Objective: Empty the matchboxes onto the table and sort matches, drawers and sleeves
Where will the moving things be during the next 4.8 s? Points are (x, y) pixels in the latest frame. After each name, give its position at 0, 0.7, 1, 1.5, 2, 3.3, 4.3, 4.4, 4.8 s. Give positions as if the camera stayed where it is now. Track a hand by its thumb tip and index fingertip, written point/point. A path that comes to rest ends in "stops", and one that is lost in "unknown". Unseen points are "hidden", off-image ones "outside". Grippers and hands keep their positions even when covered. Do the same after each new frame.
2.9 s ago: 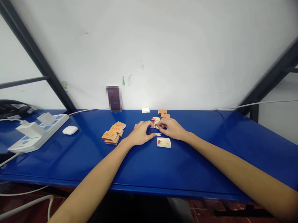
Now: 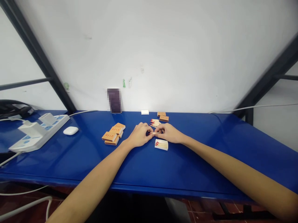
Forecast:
small bunch of red-tipped matches: (154, 133) (154, 133) (156, 133) (156, 134) (156, 134) (160, 135) (158, 138) stops
left hand: (155, 134)/(153, 134) (153, 133)/(152, 135) (154, 134)/(153, 134) (156, 135)/(152, 136) (157, 136)/(155, 135) (161, 147)/(163, 133) (162, 145)/(162, 135) (162, 145)/(161, 135) (150, 136)/(156, 135)
right hand: (154, 135)/(155, 136) (156, 133)/(156, 136) (157, 134)/(157, 136) (157, 135)/(158, 137) (156, 135)/(157, 137) (163, 135)/(163, 139) (162, 139)/(161, 141) stops

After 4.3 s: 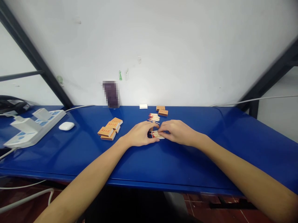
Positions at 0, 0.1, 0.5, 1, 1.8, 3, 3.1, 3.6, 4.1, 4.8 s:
left hand: (160, 140)/(160, 129) (160, 140)/(159, 129) (148, 131)/(154, 130) (149, 131)/(156, 129) (151, 131)/(155, 133) (154, 133)/(154, 135) (155, 133)/(154, 135) (148, 125)/(148, 119) stops
right hand: (160, 133)/(159, 136) (161, 133)/(160, 136) (159, 134)/(159, 136) (167, 129)/(163, 131) (163, 132)/(162, 134) (158, 134)/(163, 137) (158, 133)/(161, 136) (160, 129)/(156, 122) stops

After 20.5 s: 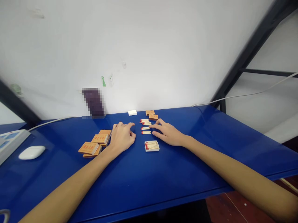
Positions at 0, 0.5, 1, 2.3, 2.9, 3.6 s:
left hand: (130, 132)/(134, 125) (133, 131)/(137, 120) (141, 134)/(144, 127) (146, 136)/(146, 135) stops
right hand: (152, 132)/(148, 128) (153, 132)/(148, 128) (153, 132)/(148, 129) (150, 136)/(149, 134) (149, 136)/(150, 137) (149, 137)/(149, 139)

